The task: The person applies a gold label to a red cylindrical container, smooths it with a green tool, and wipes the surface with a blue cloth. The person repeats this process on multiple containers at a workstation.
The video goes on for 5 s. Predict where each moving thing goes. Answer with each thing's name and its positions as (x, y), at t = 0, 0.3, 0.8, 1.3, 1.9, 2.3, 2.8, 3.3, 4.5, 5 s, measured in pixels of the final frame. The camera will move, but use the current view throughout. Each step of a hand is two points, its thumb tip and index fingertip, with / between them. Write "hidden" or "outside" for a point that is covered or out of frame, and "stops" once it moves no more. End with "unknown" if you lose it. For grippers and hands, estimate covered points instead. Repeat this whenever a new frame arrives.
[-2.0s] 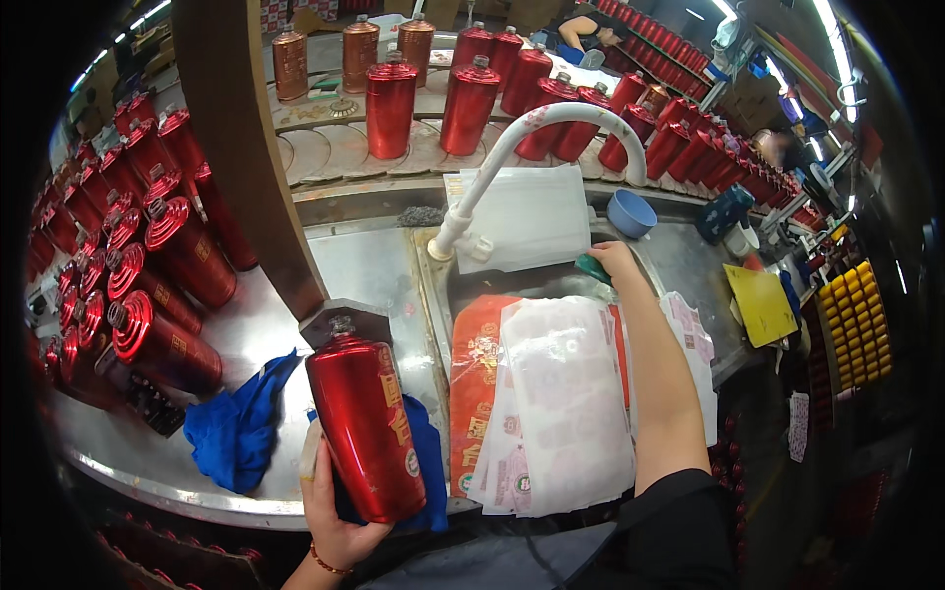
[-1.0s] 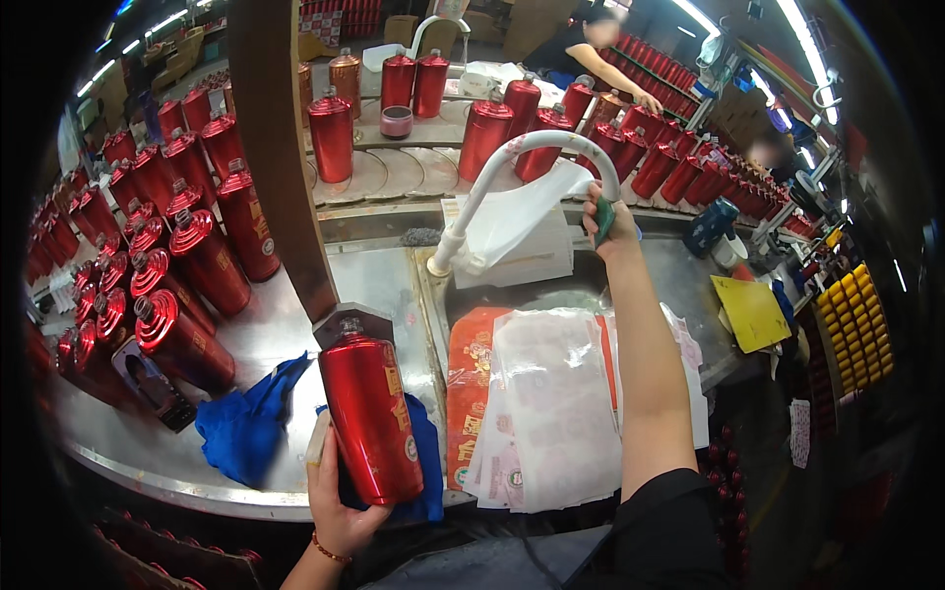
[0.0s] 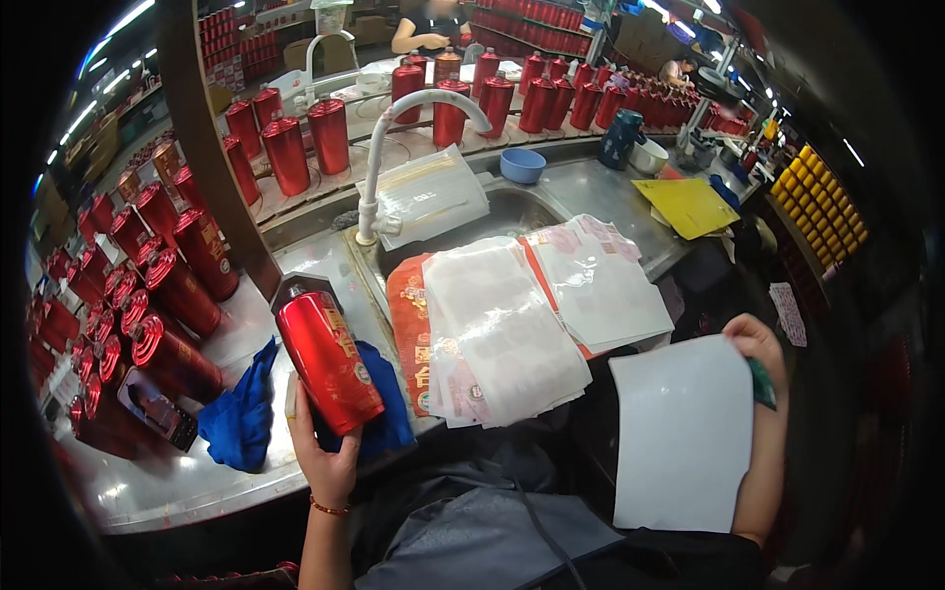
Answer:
red bottle with gold lettering: (328, 358) (328, 359) (323, 359) (329, 373) (342, 384) (324, 361) stops
green scraper: (762, 383) (650, 417) (606, 346) (553, 270) (488, 222) (466, 363) (527, 387) (462, 449) (476, 419) (481, 414)
white backing sheet: (681, 434) (601, 447) hidden hidden hidden hidden hidden hidden hidden hidden
thin gold label strip: hidden hidden hidden hidden (450, 217) (441, 274) (420, 430) (413, 431) (397, 414) (406, 415)
left hand: (356, 424)/(298, 379) (352, 426)/(297, 380) (348, 422)/(298, 379) (359, 439)/(298, 392) (378, 452)/(307, 402) (376, 469)/(284, 373) (402, 453)/(407, 445) (412, 449)/(409, 437) (366, 434)/(356, 447) (326, 453)/(309, 439)
right hand: (734, 342)/(726, 335) (631, 394)/(621, 394) (581, 362)/(582, 350) (519, 258)/(522, 258) (478, 197)/(478, 194) (409, 334)/(396, 328) (465, 353)/(445, 336) (422, 439)/(380, 398) (425, 395)/(433, 393) (432, 386)/(441, 387)

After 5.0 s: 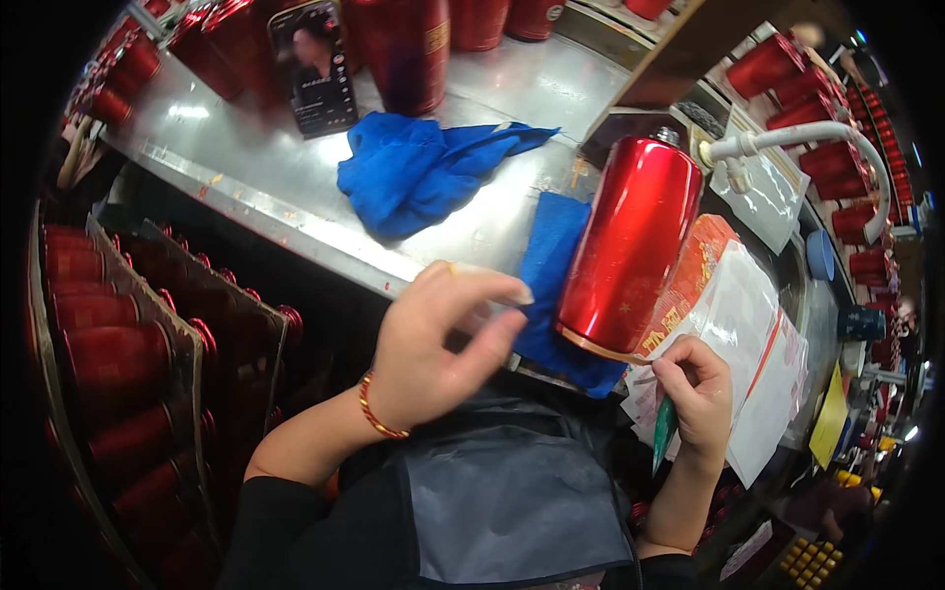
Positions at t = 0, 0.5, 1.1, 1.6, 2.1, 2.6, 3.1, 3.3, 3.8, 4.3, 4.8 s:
green scraper: (663, 432) (680, 424) (684, 426) (679, 425) (677, 426) (675, 431) (642, 437) (624, 409) (610, 409) (629, 418) (662, 429)
thin gold label strip: (602, 350) (624, 350) (619, 349) (630, 349) (625, 353) (619, 352) (592, 356) (571, 326) (564, 328) (580, 338) (619, 352)
left hand: (513, 323)/(514, 292) (569, 407)/(608, 372) (550, 343)/(555, 276) (548, 329)/(557, 275) (544, 384)/(569, 335) (560, 336)/(557, 279) (533, 355)/(535, 299) (506, 309)/(507, 295) (383, 235)/(384, 231) (396, 252)/(407, 245) (564, 336)/(561, 266)
right hand: (655, 360)/(661, 370) (675, 362)/(678, 371) (682, 355)/(685, 369) (674, 360)/(678, 370) (674, 360)/(677, 369) (675, 359)/(677, 373) (638, 363)/(637, 370) (624, 338)/(622, 350) (613, 342)/(613, 349) (631, 348)/(625, 356) (660, 362)/(664, 369)

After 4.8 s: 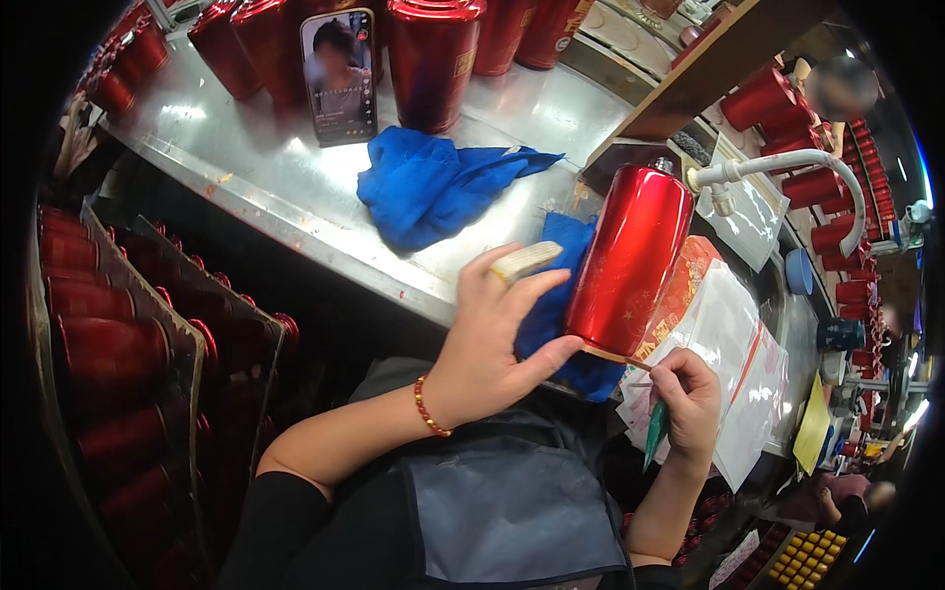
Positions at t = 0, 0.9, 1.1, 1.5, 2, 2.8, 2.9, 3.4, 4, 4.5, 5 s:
green scraper: (656, 429) (661, 430) (664, 430) (662, 428) (656, 429) (635, 427) (636, 429) (629, 422) (626, 421) (623, 421) (618, 418)
thin gold label strip: (614, 357) (608, 351) (612, 350) (618, 356) (638, 365) (590, 353) (590, 353) (584, 352) (603, 360) (579, 355) (569, 350)
left hand: (565, 342)/(564, 276) (575, 407)/(607, 388) (582, 399)/(611, 380) (557, 402)/(583, 361) (584, 396)/(621, 361) (582, 359)/(586, 251) (580, 358)/(585, 251) (566, 358)/(568, 268) (590, 357)/(627, 305) (572, 352)/(579, 264) (564, 403)/(595, 398)
right hand: (652, 367)/(655, 374) (661, 366)/(663, 378) (660, 369)/(664, 377) (658, 367)/(661, 374) (652, 368)/(655, 374) (623, 363)/(628, 365) (624, 364)/(629, 367) (617, 359)/(622, 363) (612, 362)/(617, 368) (607, 361)/(618, 367) (602, 358)/(613, 367)

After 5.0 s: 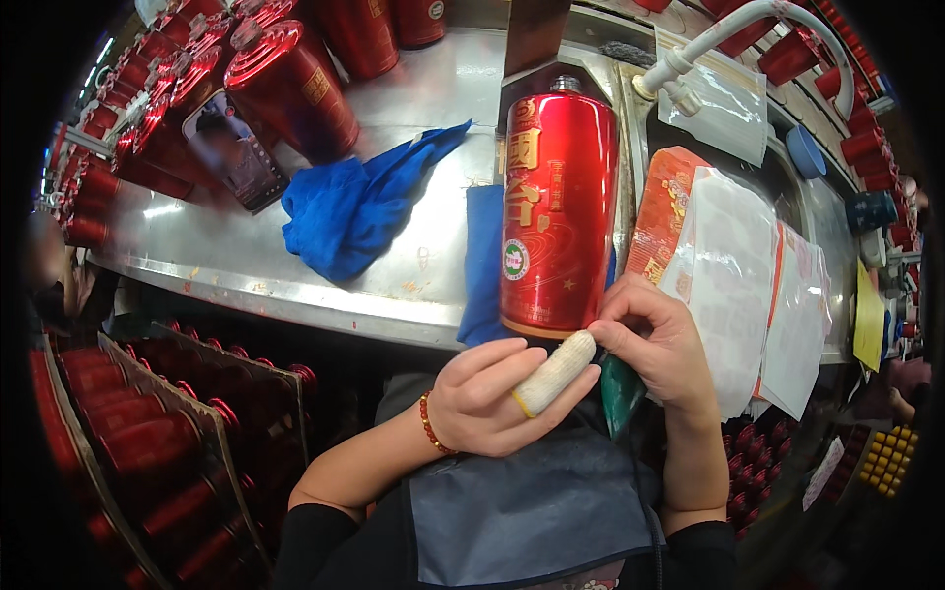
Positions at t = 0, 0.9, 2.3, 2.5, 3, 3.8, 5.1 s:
red bottle with gold lettering: (558, 211) (561, 210) (541, 211) (541, 211) (545, 212) (525, 209) (517, 206)
thin gold label strip: (543, 330) (566, 334) (536, 336) (534, 335) (524, 330) stops
left hand: (555, 388)/(583, 378) (532, 372)/(551, 352) (523, 325)/(484, 229) (525, 326)/(486, 227) (545, 336)/(499, 215) (538, 347)/(487, 221) (506, 314)/(478, 236)
right hand: (583, 330)/(602, 335) (587, 329)/(605, 336) (580, 328)/(581, 267) (578, 330)/(584, 269) (579, 328)/(589, 270) (599, 315)/(583, 271) (609, 322)/(593, 284)

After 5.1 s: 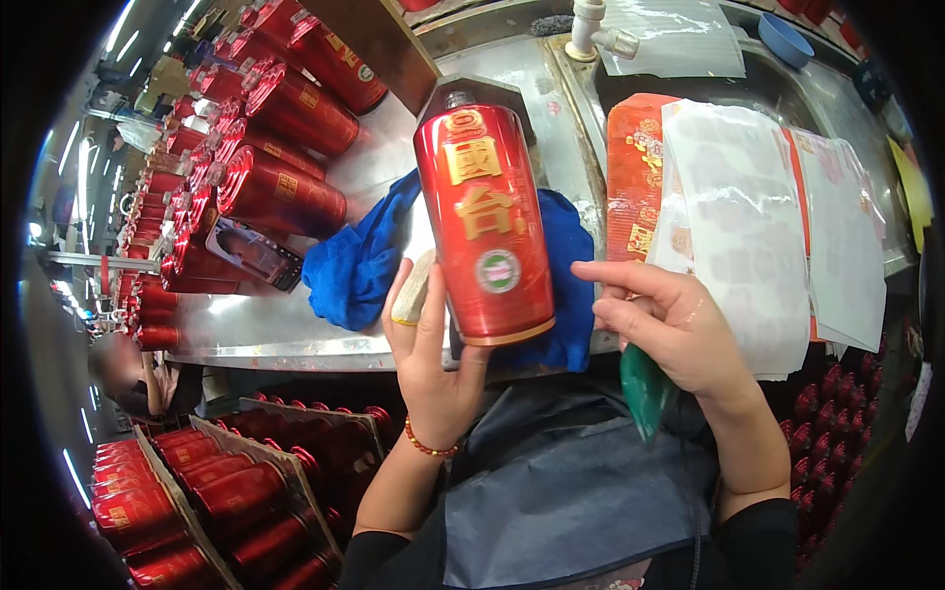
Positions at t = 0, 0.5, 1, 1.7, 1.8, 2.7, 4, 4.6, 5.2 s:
red bottle with gold lettering: (484, 221) (457, 218) (455, 217) (531, 204) (532, 202) (500, 217) (508, 205) (502, 213) (506, 226)
green scraper: (645, 388) (631, 406) (628, 416) (665, 392) (668, 390) (587, 380) hidden hidden (796, 105)
thin gold label strip: (509, 336) (457, 335) (461, 325) (572, 319) (585, 317) (585, 319) hidden hidden hidden
left hand: (493, 326)/(442, 264) (422, 331)/(431, 294) (430, 325)/(421, 275) (539, 319)/(469, 232) (541, 324)/(479, 238) (541, 328)/(470, 245) (496, 304)/(453, 242) (504, 319)/(456, 256) (515, 339)/(455, 263)
right hand: (598, 308)/(578, 272) (580, 326)/(556, 289) (575, 336)/(552, 287) (629, 317)/(617, 251) (634, 315)/(623, 252) (596, 326)/(583, 316) (773, 324)/(775, 317) (743, 361)/(753, 344) (753, 65)/(755, 73)

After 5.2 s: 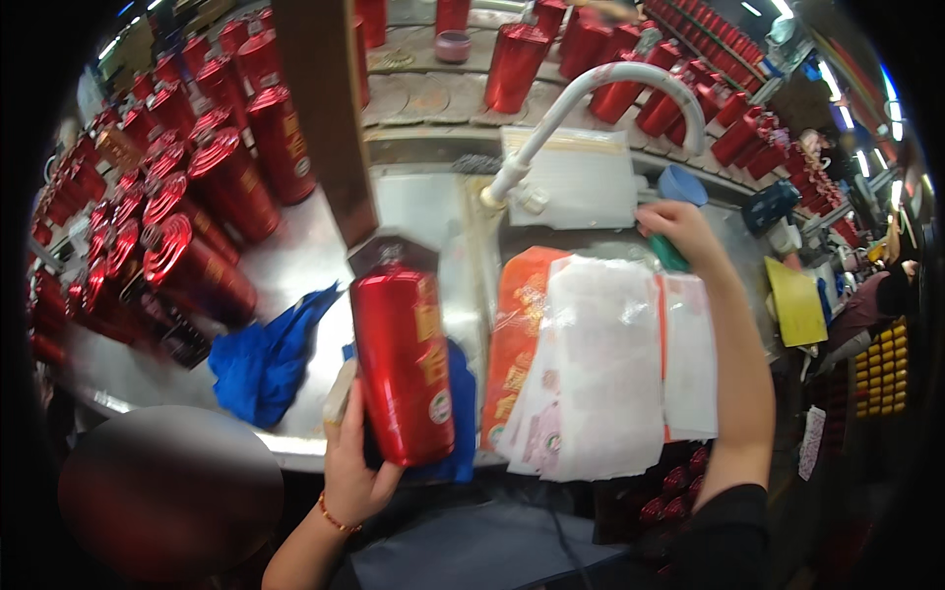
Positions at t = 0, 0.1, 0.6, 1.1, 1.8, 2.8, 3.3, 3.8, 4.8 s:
green scraper: (667, 252) (643, 212) (619, 185) (616, 192) (604, 546) (530, 519) (521, 495) (521, 495) (525, 487)
thin gold label strip: hidden hidden (576, 159) (576, 157) hidden (468, 470) (448, 446) (450, 446) (437, 433)
left hand: (401, 451)/(353, 385) (402, 452)/(355, 385) (407, 466)/(347, 397) (410, 465)/(352, 397) (526, 571)/(516, 459) (446, 485)/(447, 474) (419, 454)/(408, 455) (421, 452)/(408, 455) (453, 493)/(460, 468)
right hand: (636, 220)/(636, 224) (625, 182)/(627, 187) (607, 161)/(615, 163) (625, 158)/(630, 166) (557, 518)/(529, 512) (476, 483)/(469, 461) (467, 444)/(478, 442) (467, 442)/(482, 445) (481, 432)/(495, 434)

